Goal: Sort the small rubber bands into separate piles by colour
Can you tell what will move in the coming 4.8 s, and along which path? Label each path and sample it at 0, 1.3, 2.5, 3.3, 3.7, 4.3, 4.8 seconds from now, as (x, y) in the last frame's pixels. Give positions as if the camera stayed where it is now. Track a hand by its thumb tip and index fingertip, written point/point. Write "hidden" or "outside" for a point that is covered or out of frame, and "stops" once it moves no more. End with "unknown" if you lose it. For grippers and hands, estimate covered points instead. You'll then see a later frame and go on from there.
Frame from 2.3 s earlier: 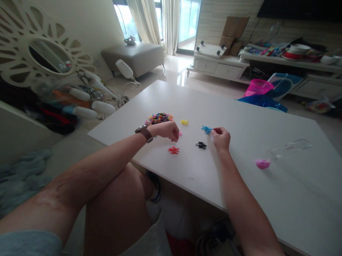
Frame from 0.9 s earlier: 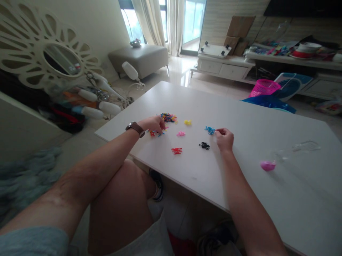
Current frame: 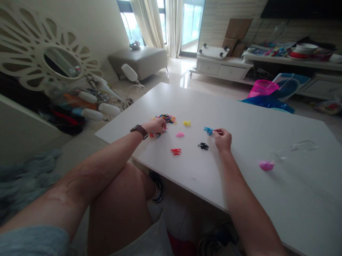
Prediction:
blue rubber band: hidden hidden (178, 131) (193, 131) (204, 129) (214, 128) (211, 131)
left hand: (163, 133)/(165, 131) (179, 133)/(180, 134) (177, 131)/(179, 127) (193, 131)/(193, 128) (185, 125)/(184, 123) (180, 117)/(180, 115) (168, 115)/(169, 113)
right hand: (214, 132)/(213, 132) (213, 131)/(212, 132) (213, 132)/(212, 132) (195, 138)/(192, 135) (206, 131)/(203, 131) (214, 130)/(212, 129) (212, 133)/(211, 131)

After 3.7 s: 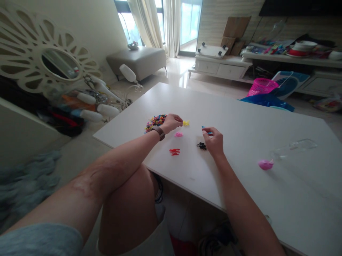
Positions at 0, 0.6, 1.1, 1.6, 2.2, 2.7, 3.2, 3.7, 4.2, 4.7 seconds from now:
blue rubber band: (203, 129) (213, 128) (210, 130) hidden hidden hidden hidden hidden hidden hidden
left hand: (183, 125)/(183, 123) (178, 117)/(178, 115) (167, 115)/(168, 113) (160, 131)/(160, 128) (156, 134)/(159, 134) (155, 135)/(158, 134) (162, 132)/(162, 131) (157, 137)/(160, 136) (176, 135)/(177, 133) (188, 134)/(188, 132)
right hand: (204, 131)/(202, 130) (213, 129)/(211, 129) (211, 132)/(210, 131) (211, 132)/(210, 132) (211, 132)/(209, 132) (210, 132)/(209, 132) (209, 132)/(208, 132) (209, 132)/(208, 132) (197, 135)/(195, 134) (187, 142)/(184, 137)

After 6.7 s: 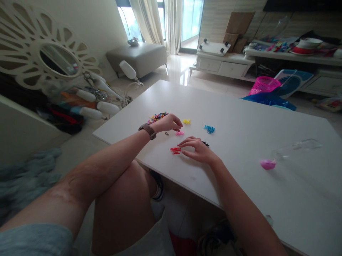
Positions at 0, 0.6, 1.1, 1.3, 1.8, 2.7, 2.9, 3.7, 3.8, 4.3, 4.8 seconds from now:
black rubber band: (167, 133) (167, 133) (167, 133) (175, 132) (187, 135) hidden hidden hidden hidden hidden hidden
left hand: (182, 130)/(182, 128) (175, 128)/(177, 125) (166, 136)/(167, 135) (173, 134)/(172, 134) (187, 137)/(186, 135) (178, 127)/(181, 128) (178, 125)/(180, 125) (162, 124)/(161, 123) (160, 127)/(159, 124) (155, 134)/(156, 132) (156, 129)/(155, 128)
right hand: (182, 151)/(178, 149) (183, 149)/(181, 148) (186, 144)/(185, 144) (189, 140)/(186, 139) (190, 138)/(187, 135) (208, 127)/(208, 128) (207, 130)/(208, 132) stops

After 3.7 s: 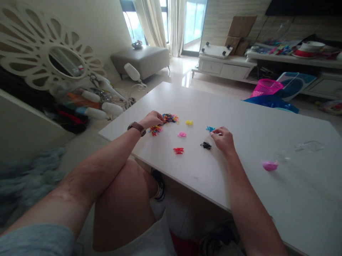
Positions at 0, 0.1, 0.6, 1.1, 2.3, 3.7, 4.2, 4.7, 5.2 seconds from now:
left hand: (165, 125)/(165, 123) (164, 128)/(162, 125) (158, 135)/(159, 132) (160, 129)/(159, 128) (159, 130)/(158, 129) (159, 127)/(158, 126) (159, 129)/(158, 128) (160, 131)/(158, 130) (155, 129)/(154, 127)

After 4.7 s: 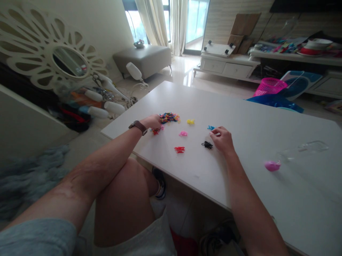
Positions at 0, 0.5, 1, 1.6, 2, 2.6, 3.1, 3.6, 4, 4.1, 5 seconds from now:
black rubber band: hidden hidden hidden (181, 128) (196, 133) (198, 133) (198, 133) (210, 140) (209, 144) hidden hidden
left hand: (161, 131)/(159, 130) (156, 128)/(155, 126) (155, 126)/(156, 125) (178, 130)/(181, 129) (193, 134)/(196, 134) (195, 135)/(198, 134) (196, 137)/(197, 135) (192, 136)/(193, 135) (192, 137)/(193, 135) (192, 137)/(193, 135) (196, 141)/(194, 138)
right hand: (211, 133)/(210, 135) (211, 133)/(211, 135) (210, 133)/(210, 135) (204, 133)/(203, 136) (196, 134)/(197, 136) (199, 132)/(199, 135) (199, 133)/(199, 135) (212, 135)/(212, 138) (210, 139)/(212, 143) (210, 137)/(212, 141) (198, 136)/(197, 138)

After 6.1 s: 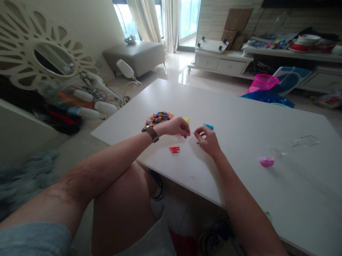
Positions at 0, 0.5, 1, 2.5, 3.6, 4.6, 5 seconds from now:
pink rubber band: (192, 134) (177, 131) (179, 131) hidden hidden hidden hidden
red rubber band: hidden hidden hidden (186, 127) (176, 148) hidden hidden
left hand: (189, 137)/(189, 136) (174, 131)/(175, 132) (178, 131)/(180, 132) (185, 126)/(187, 127) (176, 151)/(176, 147) (167, 121)/(167, 120) (155, 126)/(154, 124)
right hand: (195, 133)/(195, 135) (196, 132)/(196, 133) (195, 133)/(195, 135) (213, 128)/(213, 127) stops

